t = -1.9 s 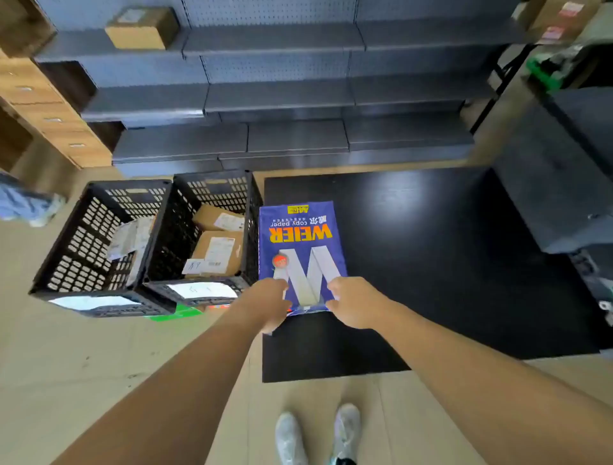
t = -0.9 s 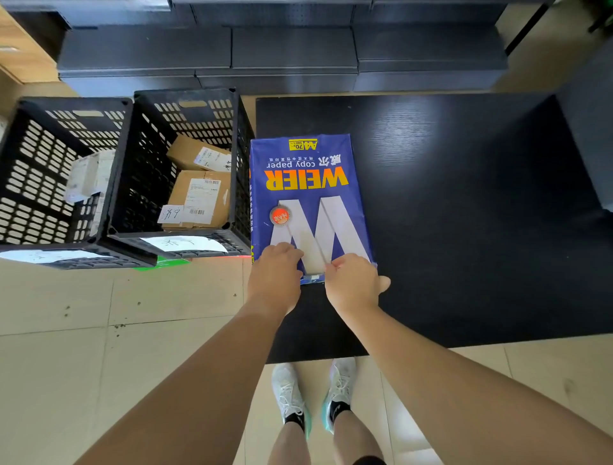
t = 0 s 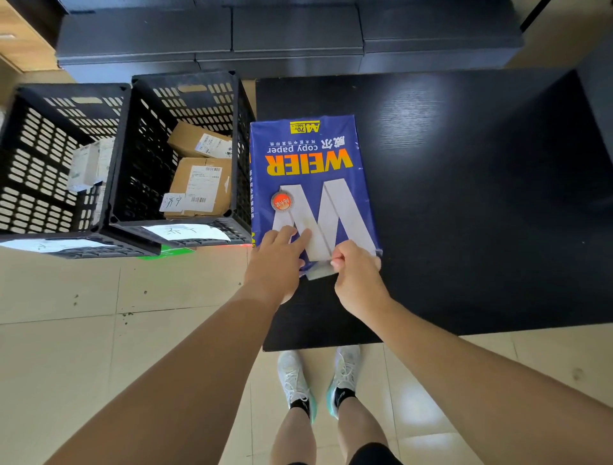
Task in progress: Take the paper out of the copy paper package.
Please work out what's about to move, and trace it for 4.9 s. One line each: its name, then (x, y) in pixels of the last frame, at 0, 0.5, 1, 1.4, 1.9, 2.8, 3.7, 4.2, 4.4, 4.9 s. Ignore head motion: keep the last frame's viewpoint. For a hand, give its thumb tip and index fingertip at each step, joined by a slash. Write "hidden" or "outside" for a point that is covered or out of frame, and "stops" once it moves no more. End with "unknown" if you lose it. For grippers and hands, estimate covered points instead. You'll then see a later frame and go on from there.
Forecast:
stack of white paper: hidden hidden (331, 267) (331, 267) (331, 263) (332, 261) (336, 258) (328, 282) (328, 289) (323, 288)
left hand: (301, 259)/(305, 226) (305, 264)/(309, 248) (305, 250)/(309, 252) (307, 250)/(316, 240) (301, 247)/(307, 251) (305, 245)/(307, 242) (306, 254)/(309, 249) (285, 297)/(261, 291) (287, 305)/(288, 318) (287, 303)/(290, 303)
right hand: (337, 265)/(333, 256) (323, 294)/(331, 291) (324, 282)/(331, 292) (320, 283)/(321, 276) (322, 260)/(322, 254) (326, 255)/(327, 251) (327, 260)/(329, 257) (337, 300)/(343, 298) (336, 318)/(349, 315) (375, 292)/(371, 296)

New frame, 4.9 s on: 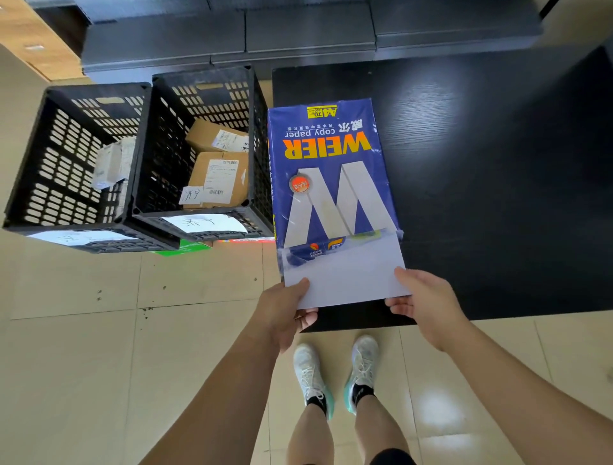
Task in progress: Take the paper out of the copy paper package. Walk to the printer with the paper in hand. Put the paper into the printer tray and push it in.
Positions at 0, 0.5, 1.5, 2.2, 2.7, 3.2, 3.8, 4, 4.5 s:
stack of white paper: (344, 268) (348, 285) outside hidden hidden hidden outside outside outside
left hand: (308, 284)/(310, 284) (308, 323)/(316, 320) outside outside unknown
right hand: (397, 273)/(393, 277) (407, 316)/(398, 318) outside unknown

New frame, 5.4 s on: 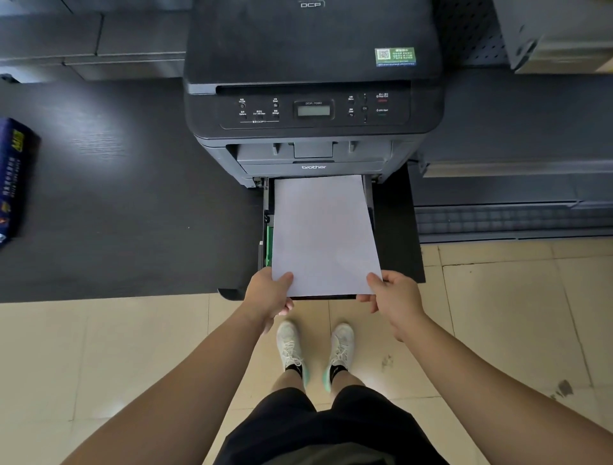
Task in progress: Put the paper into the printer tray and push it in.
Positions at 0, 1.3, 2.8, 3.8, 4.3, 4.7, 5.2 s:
stack of white paper: (323, 234) (318, 213) (317, 217) stops
black printer paper tray: (321, 242) (321, 242) (321, 242) (321, 242) (321, 242) (321, 242) (320, 221)
left hand: (286, 277)/(292, 280) (277, 265)/(274, 263) (265, 249)/(271, 254) (260, 253)/(262, 253) (268, 249)/(266, 244) (257, 317)/(238, 276) (253, 271)/(235, 256)
right hand: (374, 276)/(367, 277) (364, 263)/(368, 256) (370, 244)/(372, 243) (370, 242)/(371, 244) (370, 241)/(379, 235) (381, 313)/(391, 272) (386, 269)/(404, 239)

